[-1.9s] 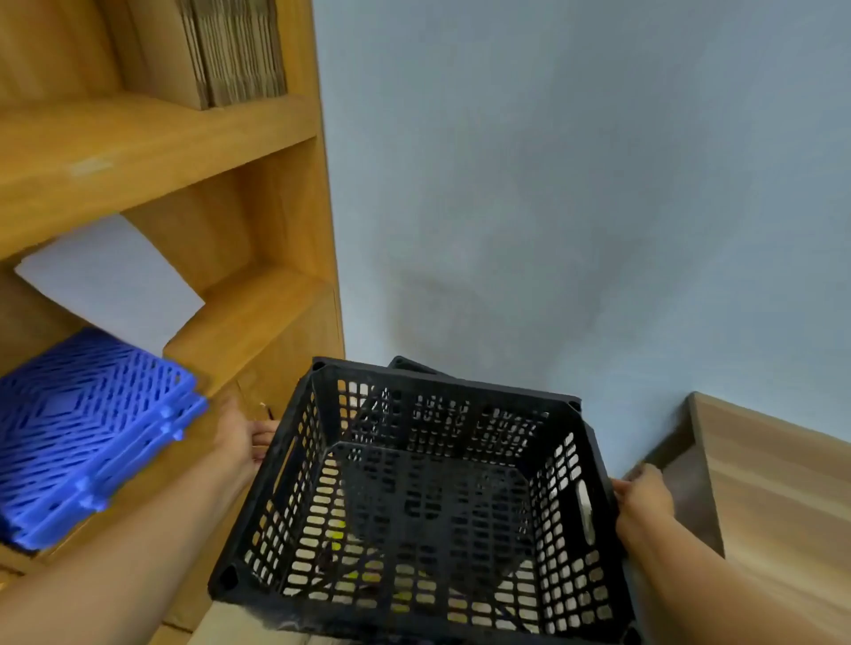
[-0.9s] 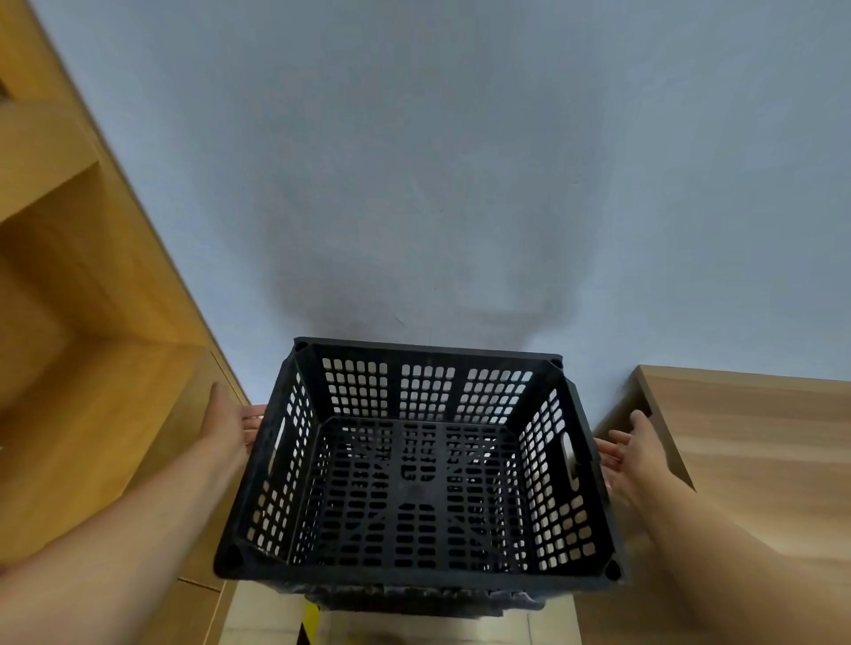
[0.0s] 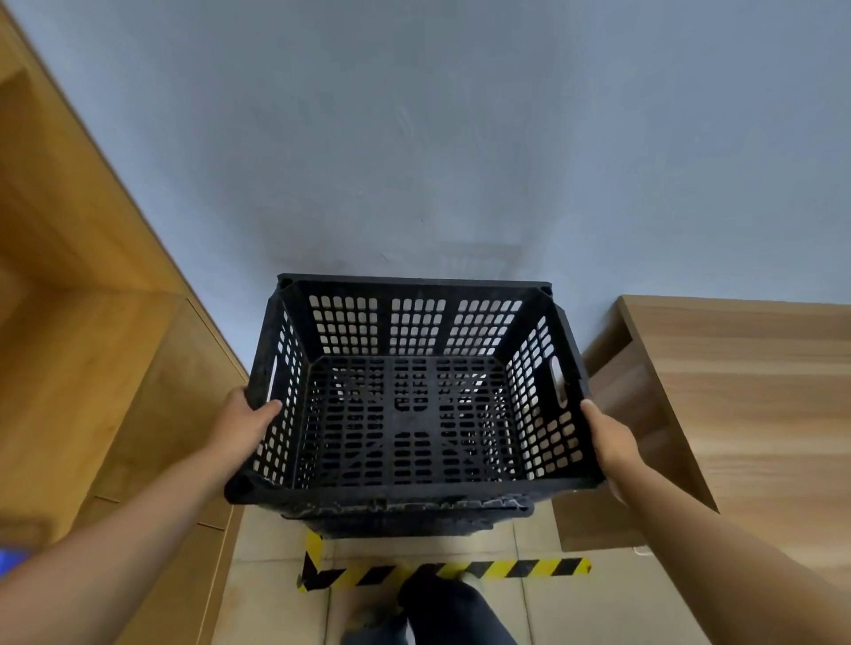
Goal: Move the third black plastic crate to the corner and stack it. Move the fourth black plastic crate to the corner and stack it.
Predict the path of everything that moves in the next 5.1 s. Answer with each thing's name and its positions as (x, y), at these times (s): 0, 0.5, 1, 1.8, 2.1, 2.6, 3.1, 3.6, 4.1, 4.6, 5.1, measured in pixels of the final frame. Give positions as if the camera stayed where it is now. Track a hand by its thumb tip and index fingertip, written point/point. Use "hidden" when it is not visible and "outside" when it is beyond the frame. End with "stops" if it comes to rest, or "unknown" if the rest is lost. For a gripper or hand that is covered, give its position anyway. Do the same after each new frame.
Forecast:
left hand: (281, 398)/(269, 398) (258, 433)/(259, 396) (257, 428)/(261, 399) (423, 486)/(413, 417) (422, 480)/(409, 414) (377, 346)/(369, 307) (441, 302)/(435, 261) (389, 296)/(389, 254) (334, 301)/(329, 257) (389, 342)/(402, 288) outside
right hand: (581, 403)/(571, 424) (573, 444)/(579, 438) (577, 448)/(581, 438) (441, 439)/(476, 392) (449, 436)/(478, 392) (550, 416)/(574, 374) (529, 324)/(551, 283) (521, 315)/(539, 271) (517, 356)/(548, 322) (556, 463)/(609, 427) outside

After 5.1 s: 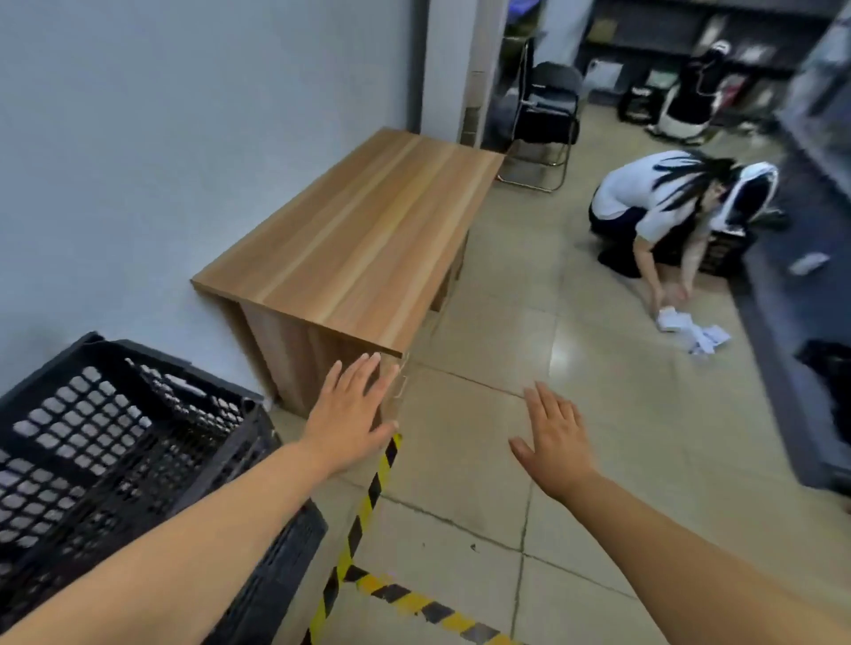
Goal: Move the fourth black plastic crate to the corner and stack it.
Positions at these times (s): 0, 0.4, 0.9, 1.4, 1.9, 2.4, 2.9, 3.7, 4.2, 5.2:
black plastic crate: hidden outside outside outside outside outside outside outside outside (816, 634)
left hand: (400, 414)/(396, 354) (657, 462)/(650, 409) (808, 463)/(836, 430) outside outside outside outside outside outside (792, 564)/(770, 554)
right hand: (510, 430)/(528, 380) (814, 538)/outside outside outside outside outside outside outside outside outside

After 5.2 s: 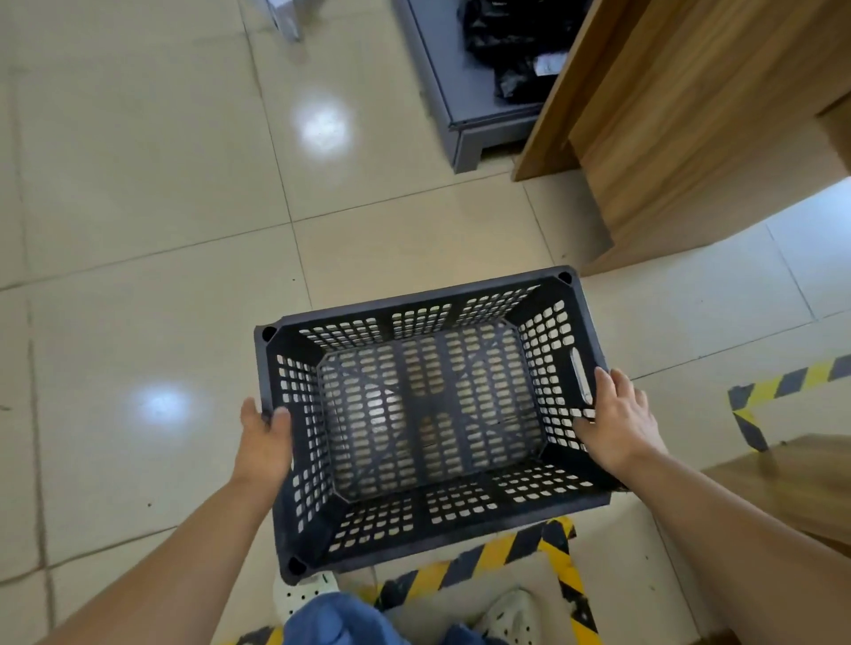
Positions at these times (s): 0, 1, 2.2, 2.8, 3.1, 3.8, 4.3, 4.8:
black plastic crate: (433, 419) (354, 440) outside hidden hidden hidden hidden hidden
left hand: (282, 406)/(268, 397) outside unknown
right hand: (576, 419)/(597, 367) (576, 255)/(508, 319) unknown

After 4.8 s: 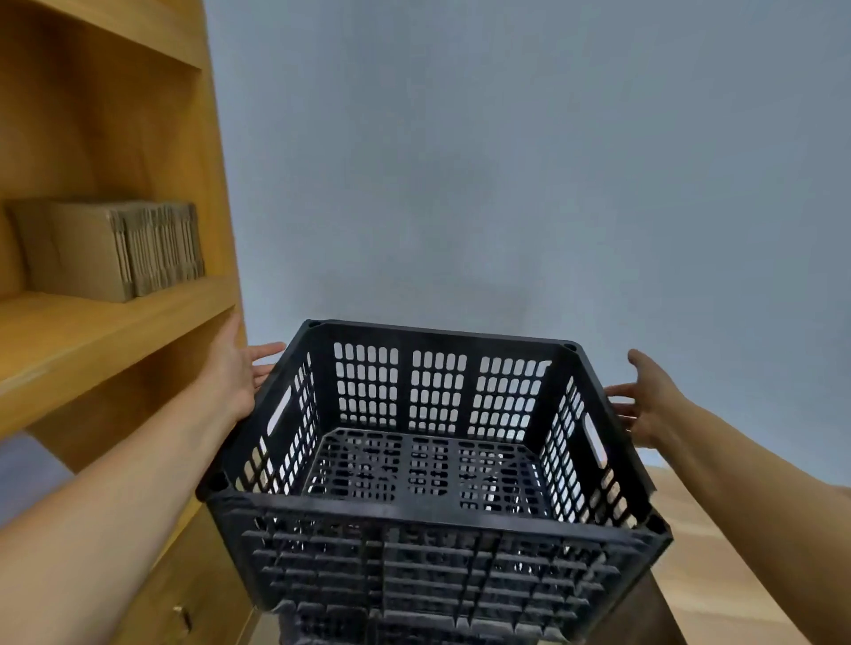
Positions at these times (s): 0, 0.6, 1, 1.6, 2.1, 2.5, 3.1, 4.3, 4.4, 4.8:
black plastic crate: (433, 476) (433, 449) (428, 447) (421, 438) (423, 440) (417, 439) (421, 443) (423, 456) stops
left hand: (243, 311)/(293, 346) (292, 284)/(317, 317) (325, 324)/(328, 341) (346, 424)/(314, 435) (344, 428)/(311, 439) (340, 421)/(307, 434) (328, 393)/(328, 399) (332, 358)/(332, 332) (336, 351)/(335, 325) (350, 347)/(349, 305)
right hand: (622, 353)/(594, 394) (577, 328)/(562, 359) (558, 353)/(554, 373) (552, 416)/(565, 402) (566, 432)/(575, 420) (565, 429)/(569, 423) (527, 411)/(540, 384) (508, 395)/(536, 357) (509, 380)/(536, 351) (510, 359)/(531, 326)

